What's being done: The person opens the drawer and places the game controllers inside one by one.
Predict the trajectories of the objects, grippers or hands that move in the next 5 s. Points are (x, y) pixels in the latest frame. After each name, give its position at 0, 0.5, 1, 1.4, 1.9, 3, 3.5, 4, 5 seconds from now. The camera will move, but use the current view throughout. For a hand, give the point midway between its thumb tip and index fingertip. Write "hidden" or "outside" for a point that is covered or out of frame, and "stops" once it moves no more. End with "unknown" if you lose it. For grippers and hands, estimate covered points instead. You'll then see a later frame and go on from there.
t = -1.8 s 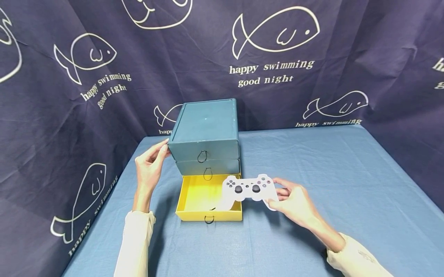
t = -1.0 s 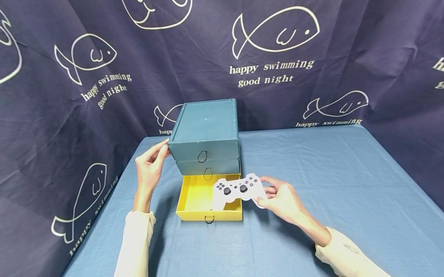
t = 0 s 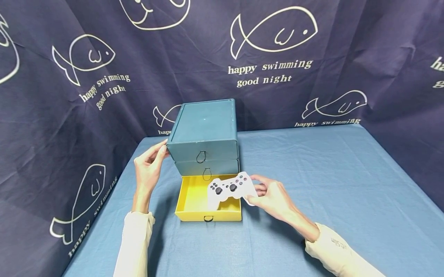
white game controller: (229, 187) (225, 188) (224, 188) (222, 189) (216, 190) (213, 191) (211, 192) (207, 196) (207, 195)
right hand: (251, 190) (245, 191) (242, 189) (239, 190) (233, 193) (229, 193) (230, 192) (231, 191) (221, 208)

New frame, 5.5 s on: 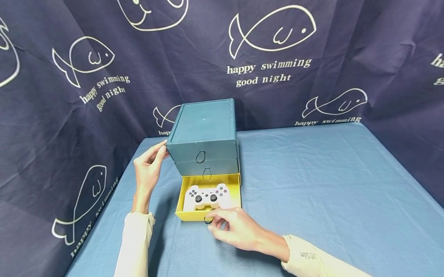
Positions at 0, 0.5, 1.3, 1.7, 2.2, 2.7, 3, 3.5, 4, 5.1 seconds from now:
right hand: (212, 225) (211, 229) (212, 232) (212, 232) (212, 228) (213, 225) (213, 224) (213, 222) (214, 217) (214, 213)

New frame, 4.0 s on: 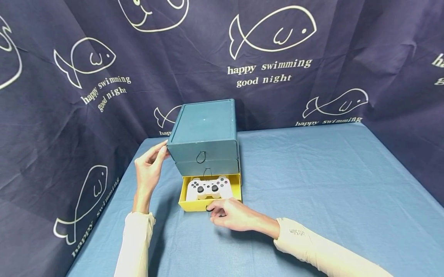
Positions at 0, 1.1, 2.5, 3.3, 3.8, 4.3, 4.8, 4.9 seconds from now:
yellow drawer with loop handle: (210, 195) (210, 193) (210, 191) (211, 189) stops
right hand: (215, 217) (215, 213) (215, 208) (216, 203) (214, 201) (214, 199) stops

